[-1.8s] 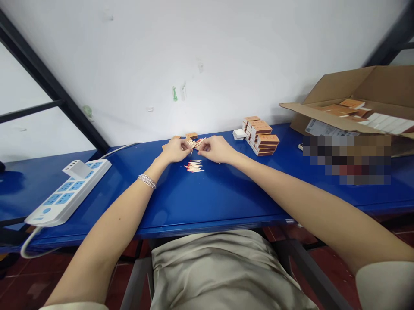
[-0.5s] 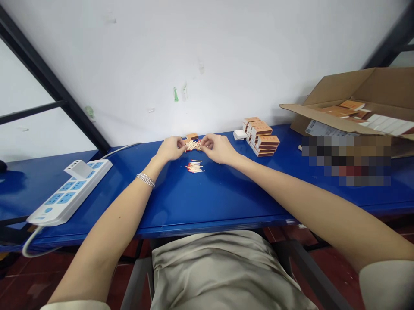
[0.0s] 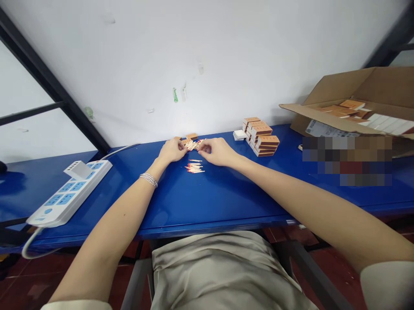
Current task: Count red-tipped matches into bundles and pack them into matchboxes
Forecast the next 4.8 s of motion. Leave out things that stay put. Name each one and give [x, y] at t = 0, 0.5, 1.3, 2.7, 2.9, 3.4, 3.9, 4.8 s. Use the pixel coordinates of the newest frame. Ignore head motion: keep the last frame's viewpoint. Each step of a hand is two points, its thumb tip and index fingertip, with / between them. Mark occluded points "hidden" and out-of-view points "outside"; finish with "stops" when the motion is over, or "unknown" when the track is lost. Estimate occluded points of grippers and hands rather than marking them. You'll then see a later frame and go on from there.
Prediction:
left hand: [187, 151]/[185, 151] [183, 149]/[183, 152] [194, 149]/[193, 150] [192, 158]/[193, 157] [187, 156]/[187, 154] [191, 158]/[192, 157] [188, 158]/[193, 160] [194, 151]/[198, 150]
right hand: [201, 152]/[198, 153] [204, 150]/[201, 150] [200, 161]/[198, 163] [206, 150]/[204, 152] [205, 153]/[202, 154] [202, 155]/[200, 154] [200, 159]/[199, 160] [205, 148]/[203, 151]

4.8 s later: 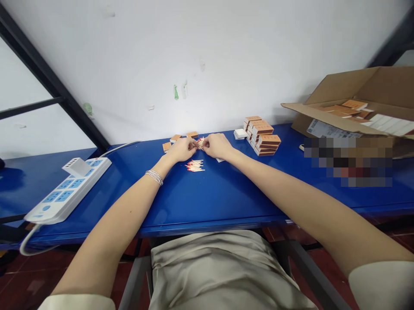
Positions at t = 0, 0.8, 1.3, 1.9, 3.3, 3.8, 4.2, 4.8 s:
left hand: [194, 149]/[199, 148] [196, 147]/[197, 148] [201, 144]/[200, 146] [190, 149]/[190, 149] [195, 155]/[195, 156] [196, 156]/[195, 158] [195, 157]/[195, 160] [185, 150]/[186, 146]
right hand: [205, 147]/[204, 149] [210, 155]/[208, 155] [202, 143]/[203, 143] [204, 155]/[202, 155] [208, 152]/[207, 152] stops

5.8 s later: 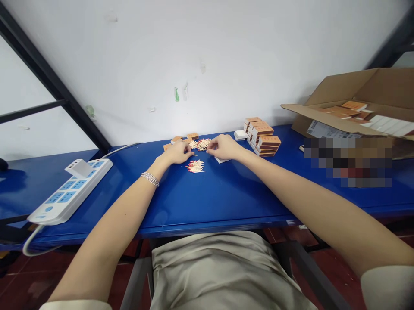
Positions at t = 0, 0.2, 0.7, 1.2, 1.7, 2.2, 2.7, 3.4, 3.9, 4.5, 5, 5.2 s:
white matchbox tray: [221, 159] [221, 159] [221, 159] [221, 159] hidden hidden hidden [222, 158] [212, 172] stops
bundle of red-tipped matches: [195, 167] [195, 167] [195, 167] [195, 167] [195, 167] [197, 167] [197, 166] [198, 165] [199, 164] [204, 160] stops
left hand: [194, 153]/[190, 155] [199, 154]/[194, 159] [195, 153]/[193, 156] [190, 153]/[190, 155] [190, 153]/[189, 154] [194, 173]/[196, 162] [195, 172]/[193, 163] [196, 170]/[195, 165] [197, 171]/[193, 164] [206, 164]/[201, 160] stops
right hand: [209, 152]/[208, 152] [212, 148]/[211, 150] [206, 149]/[205, 150] [210, 148]/[208, 150] [204, 157]/[201, 158] [201, 163]/[197, 162] [200, 164]/[199, 163] [227, 167]/[219, 157] [203, 163]/[203, 158] stops

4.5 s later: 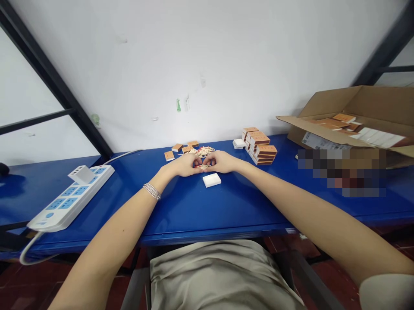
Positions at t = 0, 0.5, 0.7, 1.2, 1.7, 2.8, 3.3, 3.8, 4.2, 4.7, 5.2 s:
bundle of red-tipped matches: [204, 167] [203, 167] [204, 167] [204, 167] [204, 167] [203, 165] [203, 165] [206, 165] [211, 171] [210, 177] [208, 179]
left hand: [205, 171]/[201, 167] [205, 170]/[200, 168] [205, 171]/[200, 168] [205, 171]/[200, 169] [204, 170]/[199, 169] [204, 171]/[199, 170] [204, 169]/[201, 170] [209, 171]/[207, 171] [215, 178]/[212, 172] [209, 181]/[206, 172] [204, 190]/[204, 178]
right hand: [204, 171]/[203, 167] [204, 171]/[204, 167] [204, 171]/[204, 166] [204, 170]/[204, 168] [205, 170]/[205, 168] [207, 169]/[203, 165] [206, 167]/[205, 166] [211, 169]/[211, 167] [216, 176]/[216, 173] [218, 179]/[216, 178] [212, 182]/[213, 177]

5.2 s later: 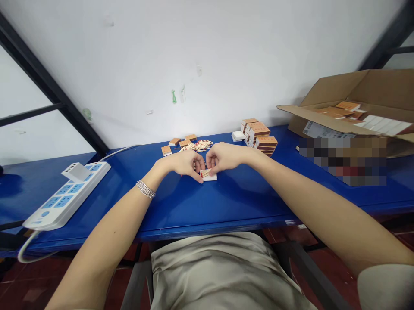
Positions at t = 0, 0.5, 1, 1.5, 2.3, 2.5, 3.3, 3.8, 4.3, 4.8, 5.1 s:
left hand: [202, 184]/[202, 173] [202, 184]/[202, 173] [202, 182]/[202, 172] [203, 183]/[203, 173] [198, 170]/[197, 163] [198, 169]/[197, 163] [188, 170]/[192, 162] [193, 166]/[192, 163] [197, 166]/[193, 165] [199, 165]/[195, 164] [200, 164]/[197, 163]
right hand: [210, 176]/[211, 172] [216, 171]/[213, 171] [219, 173]/[214, 171] [215, 174]/[211, 171] [208, 166]/[206, 167] [205, 167]/[205, 164] [201, 170]/[201, 162] [198, 169]/[200, 163] [202, 166]/[201, 165] [201, 164]/[201, 164] [202, 163]/[203, 162]

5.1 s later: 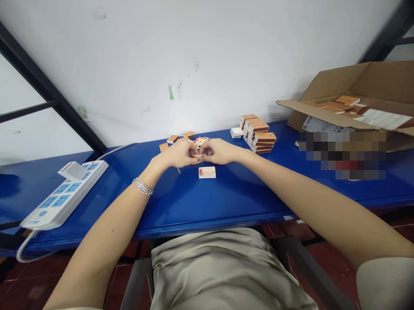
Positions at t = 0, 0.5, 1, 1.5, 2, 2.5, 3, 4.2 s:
bundle of red-tipped matches: [200, 157] [207, 166] [208, 170] [206, 171] [207, 171] [207, 173] stops
left hand: [198, 161]/[195, 161] [204, 172]/[202, 171] [209, 173]/[208, 171] [200, 178]/[195, 175] [200, 177]/[199, 176] [179, 171]/[181, 163] [181, 174]/[175, 173] [197, 165]/[191, 161]
right hand: [200, 160]/[201, 159] [211, 170]/[209, 164] [210, 164]/[209, 162] [214, 176]/[215, 172] [211, 173]/[211, 171] [215, 183]/[208, 170] [212, 183]/[205, 171] [198, 164]/[197, 161]

